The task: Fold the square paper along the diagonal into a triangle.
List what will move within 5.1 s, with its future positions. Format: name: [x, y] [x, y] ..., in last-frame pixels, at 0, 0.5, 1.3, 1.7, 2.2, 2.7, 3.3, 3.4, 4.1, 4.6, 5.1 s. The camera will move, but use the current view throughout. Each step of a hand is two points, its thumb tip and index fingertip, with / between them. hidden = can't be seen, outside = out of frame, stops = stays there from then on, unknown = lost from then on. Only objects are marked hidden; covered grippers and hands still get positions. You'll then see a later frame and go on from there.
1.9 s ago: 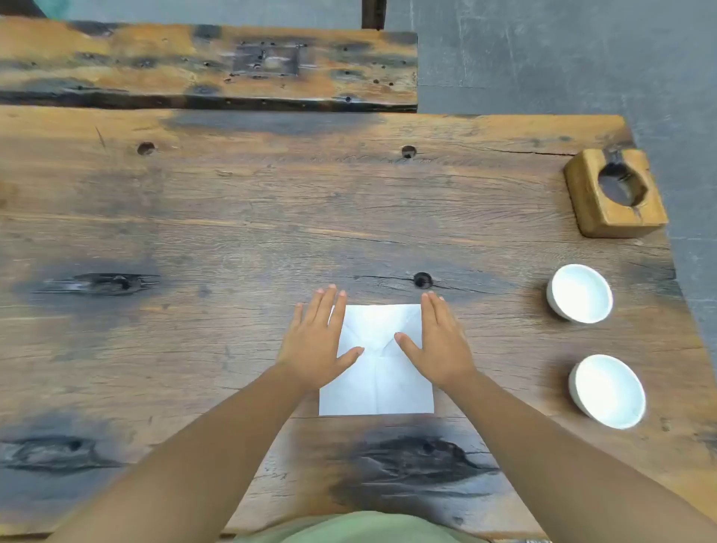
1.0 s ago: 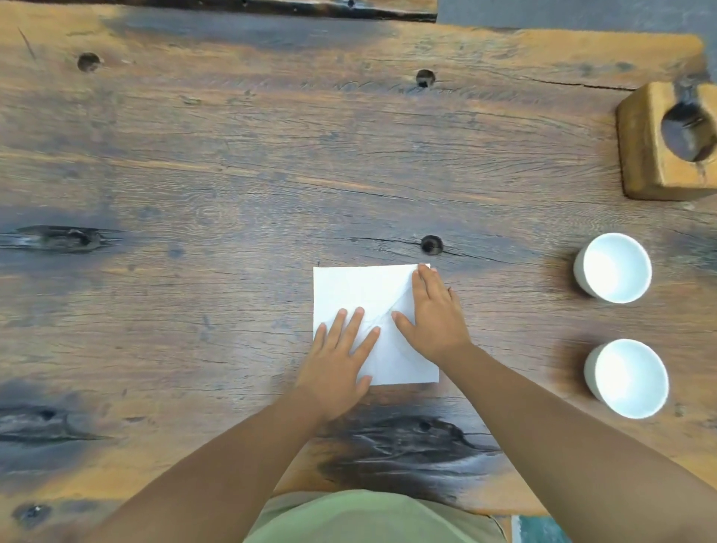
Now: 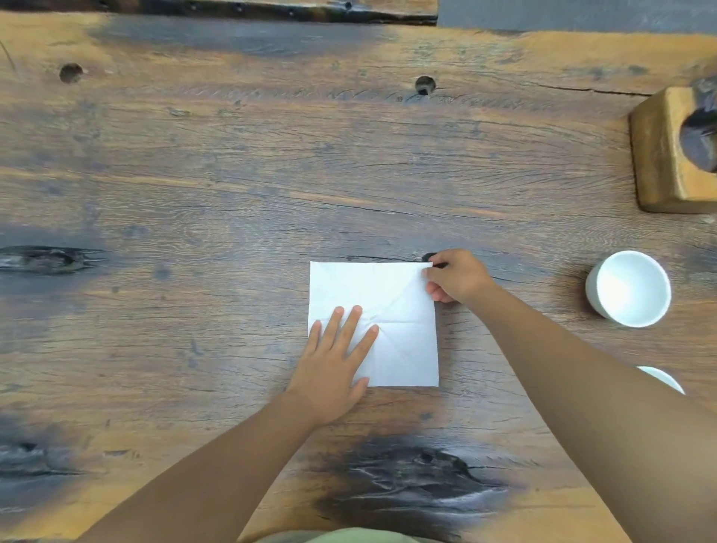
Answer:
white square paper: [373, 324] [380, 316] [384, 314] [382, 314] [364, 328] [348, 335] [352, 326] [352, 325] [350, 330] [349, 338] [355, 339]
left hand: [367, 371]/[373, 324] [378, 364]/[381, 316] [380, 364]/[382, 319] [368, 378]/[374, 333] [319, 386]/[325, 342] [313, 385]/[322, 341] [314, 385]/[318, 341] [312, 385]/[319, 342] [308, 377]/[330, 340] [323, 392]/[347, 353] [344, 365]/[346, 323]
right hand: [426, 273]/[428, 266] [426, 268]/[439, 271] [435, 264]/[445, 270] [420, 265]/[427, 272] [391, 302]/[397, 309] [360, 345]/[362, 349] [346, 359]/[347, 359] [340, 361]/[344, 356] [338, 370]/[334, 359] [370, 358]/[355, 323] [365, 363]/[354, 317]

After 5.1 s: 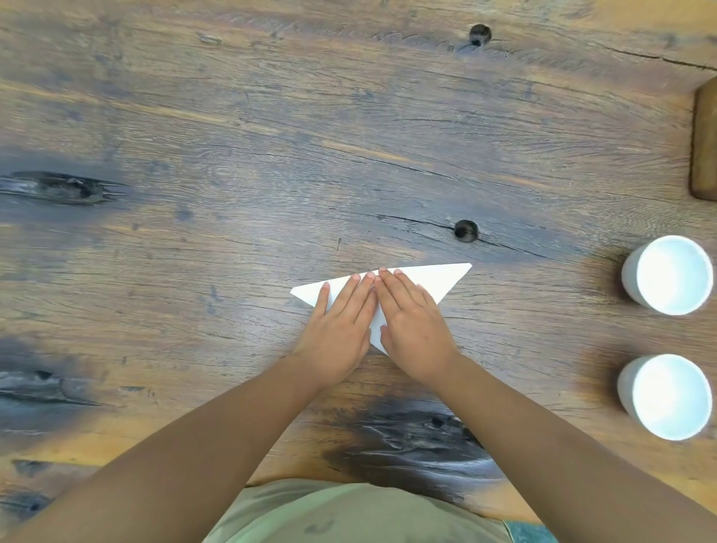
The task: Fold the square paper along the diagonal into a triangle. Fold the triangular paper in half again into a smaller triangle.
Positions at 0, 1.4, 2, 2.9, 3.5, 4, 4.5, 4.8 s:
white square paper: [379, 300] [382, 304] [379, 303] [381, 306] [382, 306] [379, 301] [369, 309] [386, 314]
left hand: [365, 324]/[371, 283] [314, 332]/[308, 288] [371, 322]/[366, 279] [317, 330]/[317, 289] [348, 338]/[343, 295] [385, 373]/[395, 329] [376, 382]/[385, 341] [368, 372]/[376, 331]
right hand: [386, 325]/[379, 278] [433, 311]/[447, 267] [376, 326]/[379, 277] [430, 317]/[436, 269] [442, 317]/[449, 270] [427, 313]/[401, 281] [397, 302]/[360, 284] [428, 313]/[404, 280]

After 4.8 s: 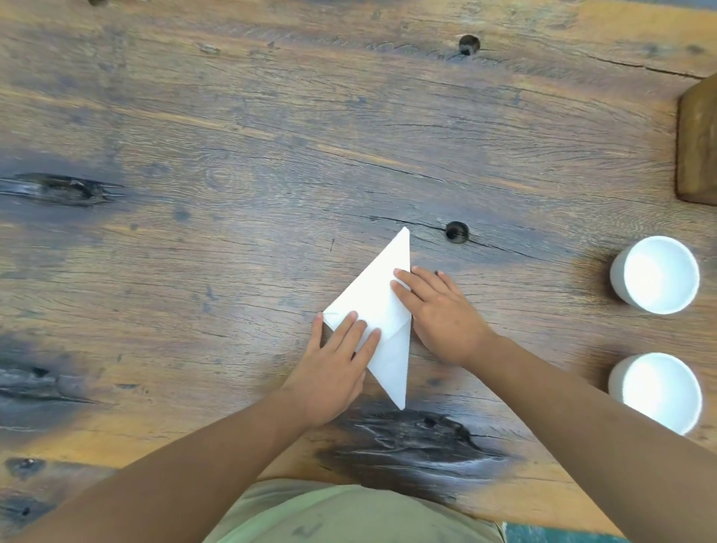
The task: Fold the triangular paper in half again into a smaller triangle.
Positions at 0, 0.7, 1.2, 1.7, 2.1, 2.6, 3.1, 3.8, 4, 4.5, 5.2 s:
white square paper: [379, 313] [380, 297] [377, 299] [381, 297] [395, 287] [398, 286] [391, 286] [379, 308] [374, 308] stops
left hand: [361, 370]/[369, 330] [360, 342]/[369, 302] [359, 342]/[368, 302] [362, 340]/[370, 301] [378, 329]/[385, 289] [378, 327]/[386, 289] [349, 315]/[358, 279] [343, 315]/[356, 276] [337, 313]/[350, 275] stops
right hand: [420, 313]/[396, 280] [448, 257]/[454, 255] [432, 258]/[430, 260] [439, 249]/[451, 241] [463, 230]/[457, 236] [448, 246]/[458, 255] [451, 247]/[457, 254] [395, 306]/[392, 308] [386, 317]/[388, 321] [380, 341]/[381, 343] [386, 349]/[366, 341]

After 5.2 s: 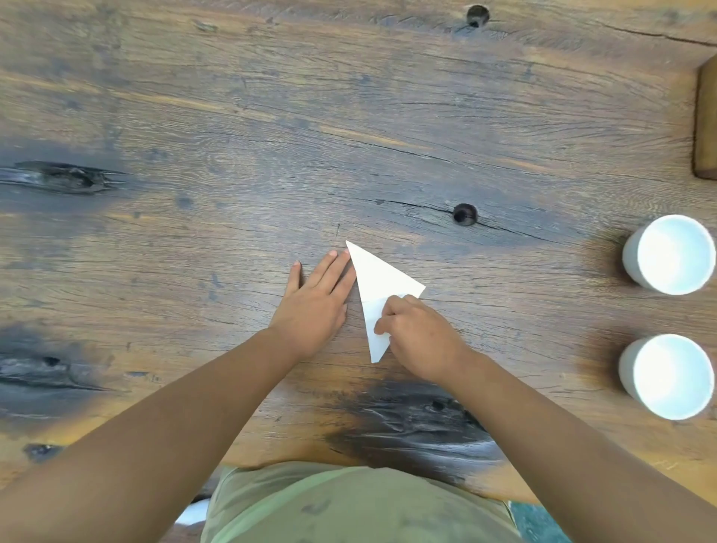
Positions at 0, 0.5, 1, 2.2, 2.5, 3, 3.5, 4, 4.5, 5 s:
white square paper: [380, 291] [387, 293] [380, 284] [378, 285] [376, 287] [387, 276] [380, 288] [384, 286] [376, 295] [374, 288]
left hand: [344, 302]/[352, 261] [368, 323]/[378, 285] [364, 324]/[373, 289] [366, 324]/[370, 281] [364, 323]/[365, 282] [359, 319]/[356, 277] [359, 319]/[354, 278] [360, 320]/[356, 278] [366, 349]/[345, 307] [368, 352]/[366, 323]
right hand: [394, 334]/[373, 327] [389, 337]/[376, 332] [394, 307]/[385, 273] [391, 309]/[378, 265] [394, 314]/[381, 267] [367, 315]/[357, 266] [396, 298]/[386, 256] [408, 293]/[401, 254] [407, 314]/[401, 285] [407, 313]/[395, 282]

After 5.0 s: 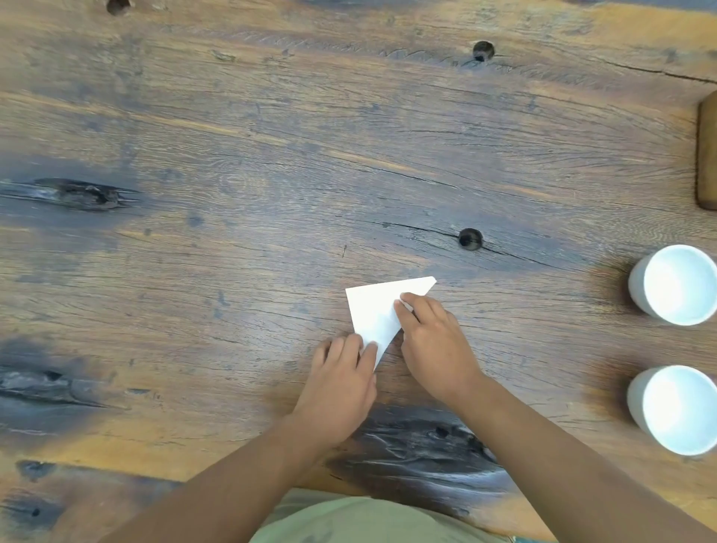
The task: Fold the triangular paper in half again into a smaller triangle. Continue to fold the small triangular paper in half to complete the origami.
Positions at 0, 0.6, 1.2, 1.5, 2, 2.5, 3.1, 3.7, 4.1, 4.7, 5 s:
white square paper: [379, 310] [378, 312] [385, 313] [389, 310] [380, 314] [388, 310] [387, 310] [396, 303] [422, 284] [424, 275] [413, 269]
left hand: [372, 375]/[371, 345] [370, 323]/[375, 287] [369, 327]/[378, 291] [367, 327]/[378, 293] [364, 327]/[379, 290] [360, 326]/[377, 294] [357, 309]/[379, 280] [364, 328]/[385, 284] [392, 306]/[410, 266] [402, 301]/[416, 261] [399, 299]/[407, 287]
right hand: [412, 336]/[400, 304] [391, 319]/[374, 285] [402, 324]/[389, 281] [438, 316]/[425, 275] [388, 323]/[374, 283] [421, 319]/[410, 275] [430, 311]/[432, 275] [439, 304]/[440, 280] [469, 258]/[476, 233] [463, 250]/[467, 230] [462, 235]/[459, 224]

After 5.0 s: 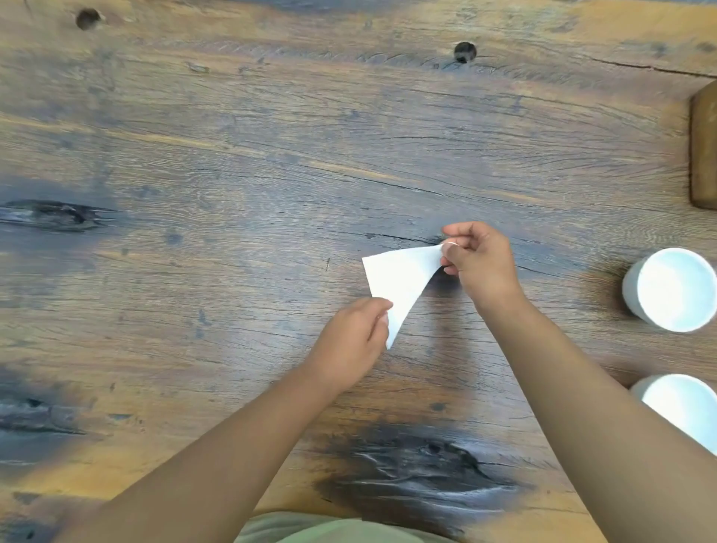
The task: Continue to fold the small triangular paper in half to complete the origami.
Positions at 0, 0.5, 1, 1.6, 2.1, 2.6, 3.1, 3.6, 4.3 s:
white square paper: [398, 282] [369, 283] [366, 307] [357, 322] [376, 314] [379, 318] [367, 328] [366, 330] [375, 299]
left hand: [383, 315]/[392, 300] [329, 247]/[386, 275] [362, 286]/[367, 277] [348, 309]/[355, 302] [340, 331]/[357, 304] [347, 349]/[364, 308] [341, 346]/[352, 308] [337, 333]/[359, 303] [340, 352]/[352, 318]
right hand: [448, 245]/[444, 234] [391, 305]/[376, 289] [380, 333]/[375, 331] [403, 291]/[398, 287] [429, 289]/[425, 285] [438, 265]/[406, 284] [397, 294]/[379, 308] [386, 312]/[375, 312] [365, 323]/[351, 305]

